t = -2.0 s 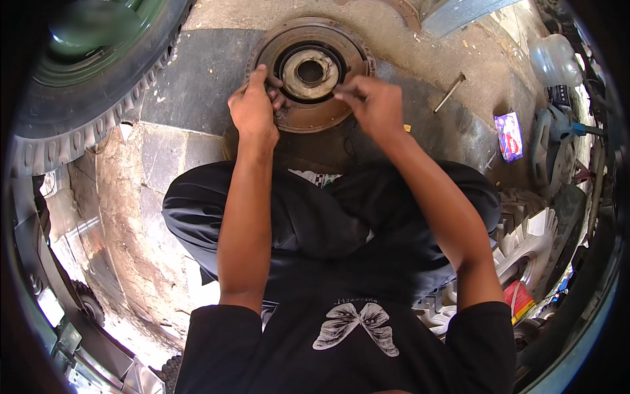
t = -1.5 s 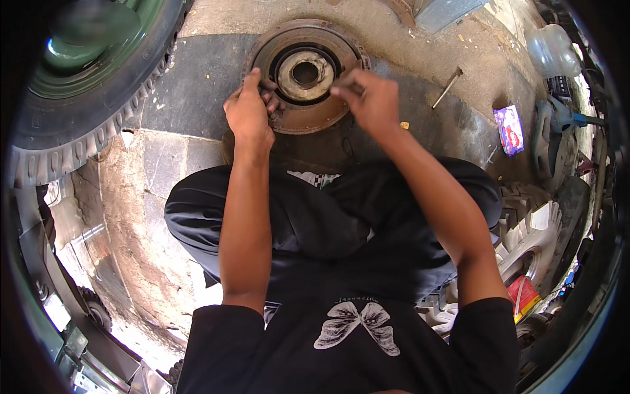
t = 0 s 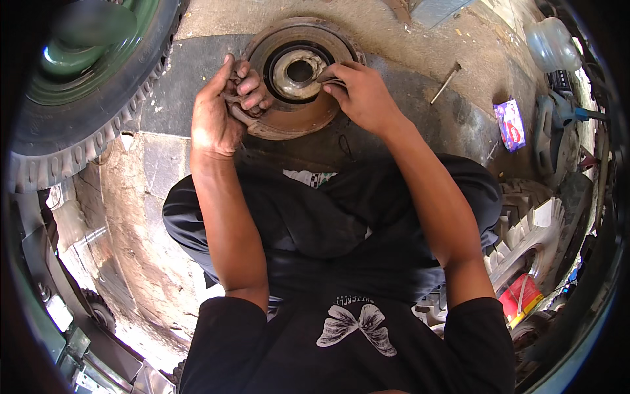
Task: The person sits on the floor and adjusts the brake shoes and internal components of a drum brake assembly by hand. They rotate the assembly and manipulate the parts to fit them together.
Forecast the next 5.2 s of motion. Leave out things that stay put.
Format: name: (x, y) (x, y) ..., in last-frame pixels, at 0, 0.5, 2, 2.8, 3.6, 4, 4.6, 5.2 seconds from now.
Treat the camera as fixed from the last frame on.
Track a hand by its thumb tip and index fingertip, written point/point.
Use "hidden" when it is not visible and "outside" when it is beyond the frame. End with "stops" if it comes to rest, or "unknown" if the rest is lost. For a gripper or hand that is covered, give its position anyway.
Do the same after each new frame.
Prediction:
rusty curved brake shoe: (285, 122) (284, 109) (287, 117) (265, 116) (261, 115) stops
folded piece of sandpaper: (329, 80) (321, 85) (344, 68) (297, 120) (290, 116) (289, 117) (301, 119) (291, 122)
left hand: (227, 63)/(242, 68) (246, 47)/(286, 52) (261, 34)/(290, 46) (229, 38)/(267, 47) (227, 39)/(260, 52) (224, 43)/(259, 55) (220, 43)/(258, 51) (222, 47)/(252, 54)
right hand: (328, 87)/(326, 75) (318, 94)/(319, 84) (330, 72)/(331, 64) (293, 127)/(287, 117) (287, 119)/(284, 110) (288, 125)/(284, 115) (297, 127)/(292, 118) (287, 131)/(280, 120)

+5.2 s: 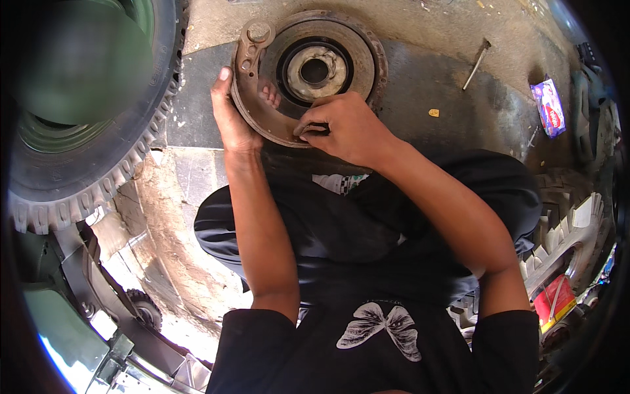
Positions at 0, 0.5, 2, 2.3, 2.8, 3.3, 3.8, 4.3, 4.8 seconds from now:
rusty curved brake shoe: (274, 124) (272, 125) (278, 126) (277, 125) (280, 131) (280, 132) (281, 130) (291, 128) (296, 125)
folded piece of sandpaper: (310, 129) (306, 134) (299, 157) (313, 130) (312, 141) (309, 142) (313, 141) (344, 99) (346, 80)
left hand: (219, 66)/(256, 63) (221, 71)/(258, 61) (229, 77)/(277, 61) (221, 73)/(272, 58) (222, 82)/(274, 71) (221, 87)/(269, 74) (219, 83)/(271, 74) (221, 80)/(274, 71) (234, 59)/(280, 69)
right hand: (308, 138)/(299, 128) (306, 141)/(295, 133) (296, 163)/(293, 154) (307, 132)/(305, 122) (308, 148)/(305, 137) (306, 146)/(304, 135) (307, 146)/(308, 137) (334, 104)/(338, 95) (340, 83)/(337, 73)

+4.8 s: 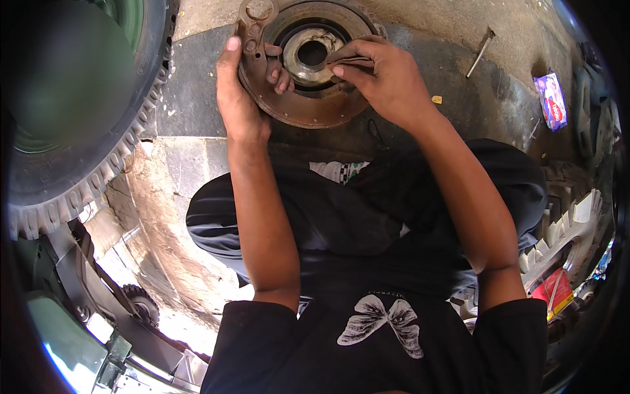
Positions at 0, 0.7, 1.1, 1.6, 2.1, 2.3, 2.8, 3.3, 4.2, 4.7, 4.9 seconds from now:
rusty curved brake shoe: (293, 110) (292, 108) (290, 107) (285, 106) (282, 103) (279, 99) (282, 100) (284, 103) (291, 107) (287, 102) (290, 108)
folded piece of sandpaper: (346, 63) (337, 96) (335, 94) (309, 98) (313, 98) (314, 97) (309, 88) (311, 89) (330, 103) (310, 92) (332, 105)
left hand: (226, 40)/(276, 51) (216, 47)/(262, 53) (220, 46)/(266, 53) (223, 45)/(267, 53) (226, 42)/(262, 40) (222, 44)/(248, 40) (230, 41)/(259, 37) (232, 44)/(263, 35) (232, 44)/(261, 39) (244, 44)/(272, 38) (237, 46)/(266, 38)
right hand: (340, 66)/(337, 56) (333, 106)/(328, 95) (332, 101)/(324, 92) (304, 105)/(296, 95) (305, 106)/(302, 94) (304, 105)/(303, 93) (299, 97)/(298, 84) (302, 99)/(301, 85) (323, 110)/(323, 99) (306, 101)/(305, 90) (321, 108)/(321, 96)

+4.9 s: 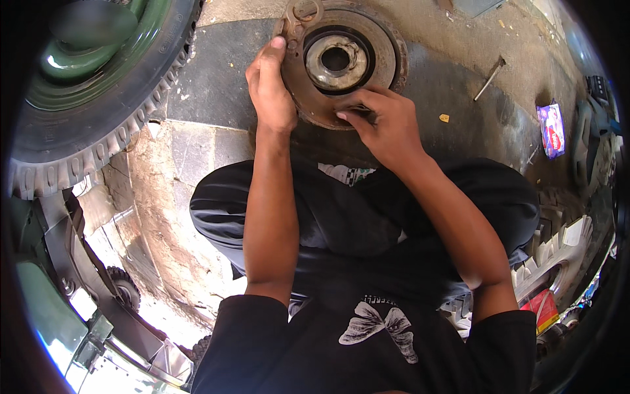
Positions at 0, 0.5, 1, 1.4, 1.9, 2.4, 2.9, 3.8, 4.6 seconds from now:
rusty curved brake shoe: (312, 105) (313, 102) (310, 101) (313, 100) (314, 103) (313, 106) (309, 112) (310, 111) (324, 118)
folded piece of sandpaper: (351, 108) (349, 102) (337, 98) (346, 94) (347, 97) (358, 103) (357, 106) (341, 120) (391, 83)
left hand: (272, 38)/(298, 36) (274, 36)/(299, 37) (273, 35)/(300, 35) (269, 35)/(296, 37) (272, 34)/(297, 34) (264, 37)/(289, 35) (256, 38)/(282, 39) (277, 35)/(296, 43) (301, 46)/(313, 41)
right hand: (341, 110)/(342, 98) (340, 108)/(342, 99) (331, 105)/(332, 94) (335, 102)/(338, 91) (340, 104)/(343, 95) (348, 109)/(354, 101) (350, 115)/(351, 104) (340, 128)/(336, 117) (376, 90)/(375, 72)

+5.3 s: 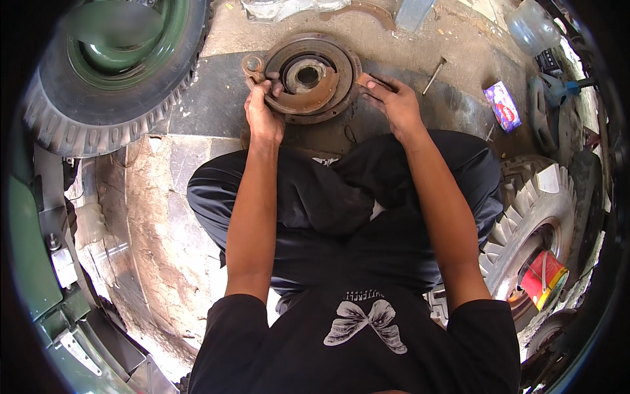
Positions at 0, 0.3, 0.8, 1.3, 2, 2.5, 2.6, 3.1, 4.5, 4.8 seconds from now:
rusty curved brake shoe: (303, 102) (305, 109) (323, 120) (314, 117) (313, 115) (304, 119) stops
folded piece of sandpaper: (374, 84) (378, 89) (347, 92) (343, 84) (340, 84) (336, 88) (344, 77) (340, 84) (331, 74) (330, 72)
left hand: (268, 82)/(273, 76) (261, 92)/(260, 91) (308, 95)/(313, 98) (271, 90)/(294, 99) (254, 95)/(276, 100) (233, 105)/(267, 100) (232, 103)/(268, 99) (238, 104)/(272, 99) stops
right hand: (371, 83)/(370, 78) (374, 89)/(374, 84) (344, 109)/(344, 95) (320, 105)/(348, 86) (308, 117)/(344, 87) (300, 120)/(338, 93) (302, 108)/(343, 79) (305, 117)/(347, 90) (301, 111)/(341, 87) (302, 110)/(340, 87)

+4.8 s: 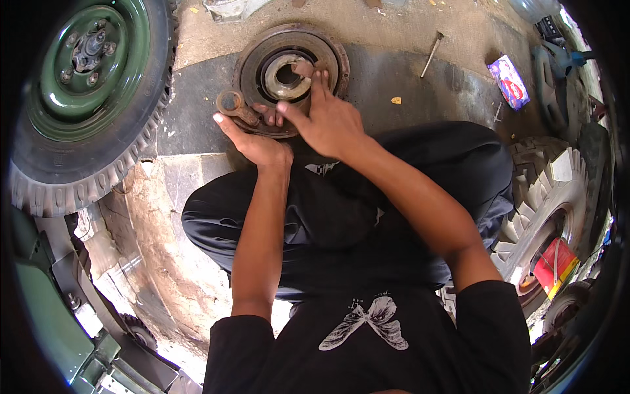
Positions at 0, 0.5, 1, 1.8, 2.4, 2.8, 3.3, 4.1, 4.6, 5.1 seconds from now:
rusty curved brake shoe: (286, 127) (287, 126) (287, 128) (294, 123) (299, 117) (302, 121) (300, 123) (293, 119) (295, 115) (298, 113)
folded piece of sandpaper: (307, 69) (306, 68) (306, 72) (312, 75) (343, 50) (370, 56) (365, 51) (339, 89) stops
left hand: (208, 125)/(250, 111) (205, 123)/(244, 108) (207, 123)/(247, 108) (206, 121)/(251, 111) (209, 110)/(249, 104) (209, 112)/(249, 107) (207, 107)/(243, 98) (245, 84)/(270, 94) (274, 79)/(290, 97) (283, 78)/(294, 98)
right hand: (281, 121)/(322, 83) (285, 116)/(322, 82) (281, 114)/(322, 77) (308, 97)/(323, 78) (355, 49)/(352, 46) (380, 48)/(387, 37) (363, 48)/(360, 42) (335, 96)/(337, 93) (342, 106)/(338, 101) (343, 101)/(336, 95)

